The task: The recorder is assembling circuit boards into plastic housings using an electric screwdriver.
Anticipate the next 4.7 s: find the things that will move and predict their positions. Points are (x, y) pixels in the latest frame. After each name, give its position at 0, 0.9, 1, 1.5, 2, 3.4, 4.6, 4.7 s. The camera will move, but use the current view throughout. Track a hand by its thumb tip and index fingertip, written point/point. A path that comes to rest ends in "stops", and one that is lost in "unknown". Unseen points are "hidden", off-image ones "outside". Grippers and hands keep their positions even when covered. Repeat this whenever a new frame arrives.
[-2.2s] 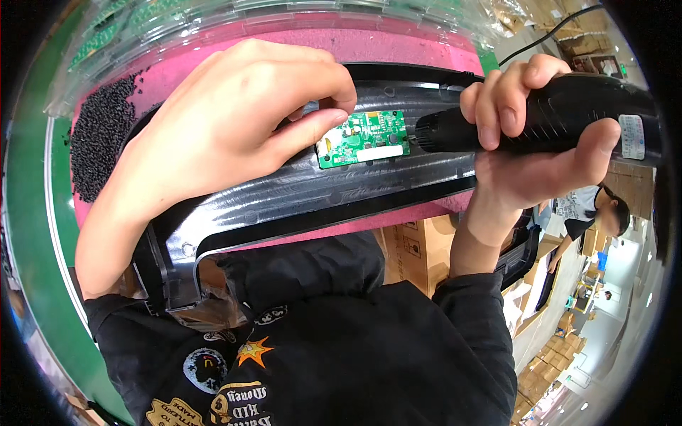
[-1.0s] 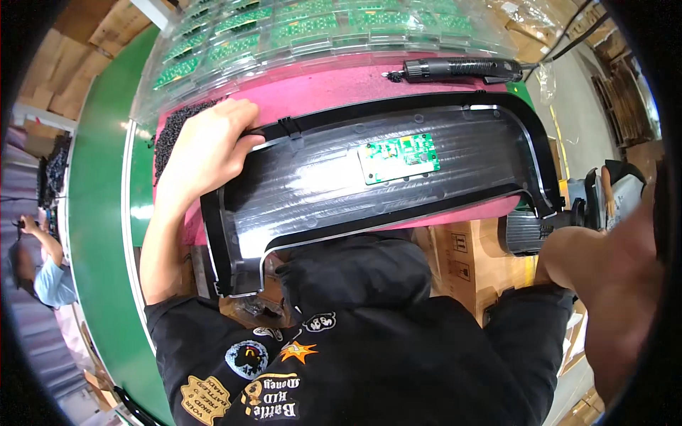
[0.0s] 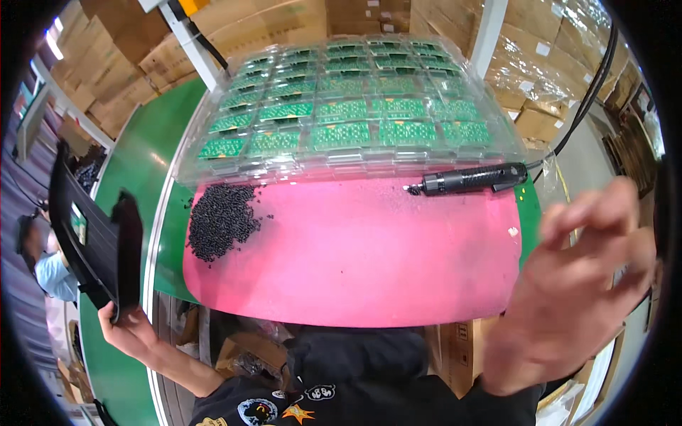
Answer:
black plastic housing with green circuit board: (94, 234) (140, 334) stops
black plastic housing: hidden (547, 317) (547, 317) (556, 324) (605, 276) (397, 264) stops
left hand: (107, 311)/(105, 299) (109, 282)/(97, 275) (118, 258)/(107, 244) (281, 274)/(291, 269) (343, 406)/(326, 376) (215, 377)/(198, 375) (391, 254)/(407, 212) (390, 251)/(407, 217)
right hand: (469, 346)/(488, 326) (583, 290)/(583, 289) (584, 259)/(594, 257) (541, 282)/(546, 296) (585, 300)/(586, 303) (294, 135)/(296, 113) (462, 251)/(451, 219) (461, 250)/(449, 216)

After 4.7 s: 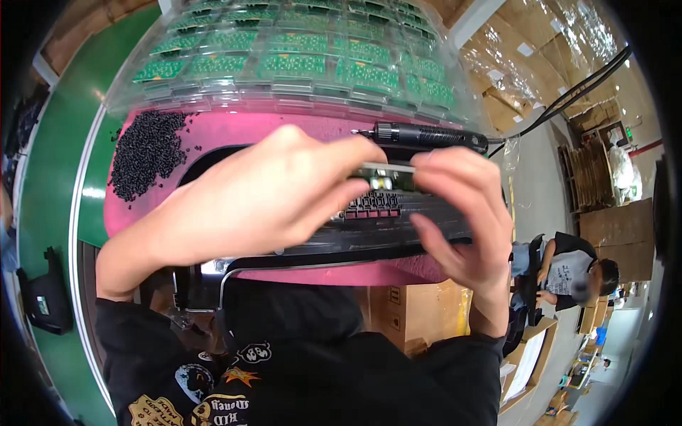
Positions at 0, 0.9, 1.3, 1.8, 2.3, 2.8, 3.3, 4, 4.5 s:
black electric screwdriver: (426, 136) (426, 136) (426, 136) (426, 136) (426, 136) (434, 114) (487, 129) (476, 167) (470, 191)
green circuit board: (384, 170) (370, 203) stops
left hand: (343, 200)/(366, 164) (326, 225)/(338, 180) (326, 227)/(341, 182) (328, 225)/(345, 182) (332, 221)/(345, 183) (339, 209)/(346, 181) (350, 178)/(350, 158) (334, 171)/(353, 167) (350, 203)/(356, 192)
right hand: (421, 211)/(422, 170) (399, 225)/(405, 183) (398, 227)/(402, 183) (400, 228)/(405, 184) (454, 187)/(471, 153) (497, 119)/(519, 113) (582, 132)/(525, 76) (623, 245)/(561, 147) (594, 310)/(592, 215)

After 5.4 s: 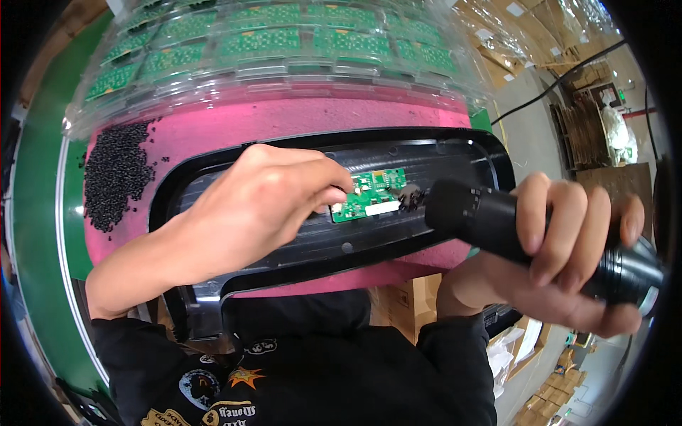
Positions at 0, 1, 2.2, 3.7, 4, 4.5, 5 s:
black electric screwdriver: (535, 236) (514, 139) (491, 256) (466, 156) (458, 150) (485, 221) (473, 222)
left hand: (337, 196)/(345, 184) (321, 231)/(306, 222) (346, 229)/(346, 206) (327, 167)/(310, 167) (303, 178)/(311, 169) (348, 205)/(343, 186) (335, 199)/(339, 180)
right hand: (618, 340)/(633, 230) (577, 145)/(492, 92) (598, 370)/(618, 253) (596, 201)/(458, 83) (581, 188)/(445, 85) (616, 310)/(602, 188) (605, 350)/(602, 189)

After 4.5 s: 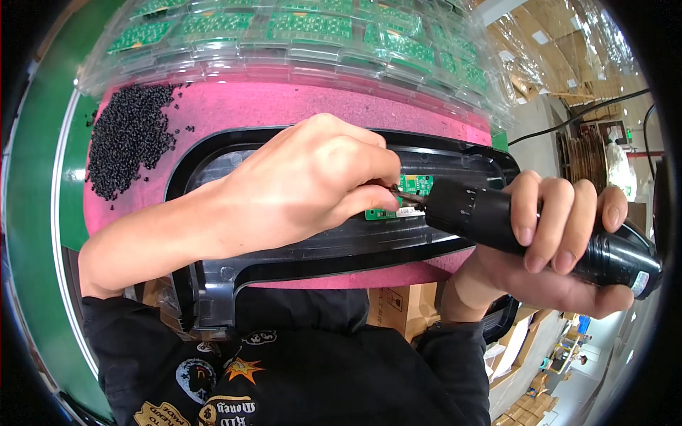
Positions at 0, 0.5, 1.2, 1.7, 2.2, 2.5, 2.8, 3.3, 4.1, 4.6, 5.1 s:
black electric screwdriver: (535, 232) (536, 230) (509, 159) (514, 159) (545, 243) (532, 239) (521, 235) (511, 221) (536, 259) (546, 207) (539, 202)
left hand: (387, 203)/(384, 183) (372, 195)/(379, 177) (357, 179)/(332, 174) (339, 178)/(334, 168) (382, 207)/(387, 188) (381, 204)/(393, 185) (364, 173)/(373, 163) (368, 185)/(360, 168) (381, 218)/(386, 197) (371, 211)/(383, 194) (367, 205)/(378, 197)
right hand: (616, 315)/(614, 219) (607, 346)/(618, 219) (596, 193)/(483, 103) (585, 195)/(484, 111) (622, 342)/(626, 236) (612, 336)/(609, 227) (591, 330)/(554, 202) (561, 324)/(495, 183) (604, 360)/(615, 254) (607, 243)/(553, 163) (592, 247)/(535, 166)

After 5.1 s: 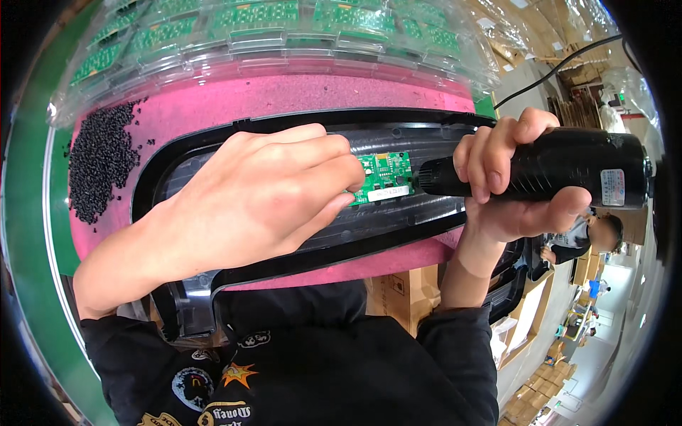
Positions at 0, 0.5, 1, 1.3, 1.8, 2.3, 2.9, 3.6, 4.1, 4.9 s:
black electric screwdriver: (533, 170) (505, 125) (459, 101) stops
black plastic housing: (325, 195) (321, 193) (339, 178) (135, 202) (15, 231) (23, 236) (23, 287) stops
green circuit board: (377, 179) (377, 185) (397, 184) (113, 220) hidden hidden (20, 289) stops
black plastic housing: hidden hidden hidden (475, 271) (478, 260) (502, 255) (379, 195) (299, 188) (312, 195) (312, 195)
green circuit board: hidden hidden hidden hidden hidden hidden hidden hidden (152, 11) (391, 125)
left hand: (332, 194)/(341, 184) (257, 133)/(258, 96) (181, 147)/(174, 113) unknown
right hand: (601, 222)/(523, 127) (561, 94)/(533, 89) (597, 232)/(603, 213) (530, 234)/(537, 239) (471, 235)/(482, 250) (514, 242)/(510, 251) (480, 262)/(485, 256) outside (257, 27)/outside (429, 165)/(468, 104)

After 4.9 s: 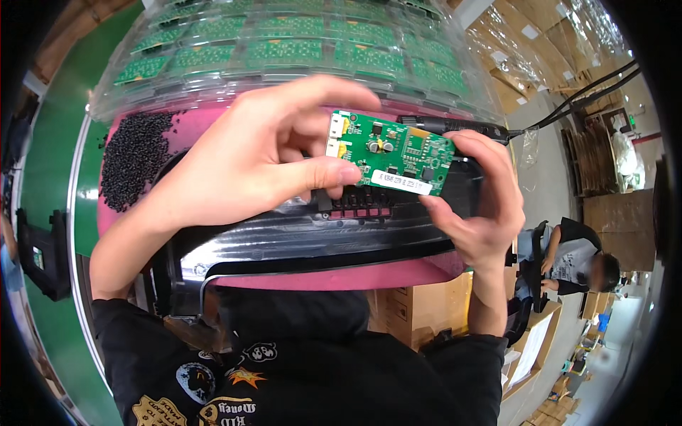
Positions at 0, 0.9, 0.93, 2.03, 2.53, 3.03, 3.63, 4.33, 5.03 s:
black electric screwdriver: (453, 128) (453, 128) (453, 128) (465, 102) (494, 132) (494, 205) (506, 243) (492, 247) (500, 159)
green circuit board: (390, 153) (355, 201) (355, 201) (352, 197) stops
left hand: (344, 169)/(371, 108) (310, 225)/(320, 176) (310, 226)/(320, 177) (322, 205)/(329, 168) (336, 186)/(344, 142) (330, 216)/(343, 192) (335, 214)/(335, 195) (329, 205)/(332, 188) (313, 231)/(319, 212)
right hand: (425, 190)/(457, 136) (396, 223)/(399, 178) (396, 222)/(399, 178) (527, 87)/(541, 84) (618, 140)/(543, 53) (640, 266)/(581, 141) (613, 347)/(616, 240) (594, 366)/(609, 250) (583, 196)/(488, 111)

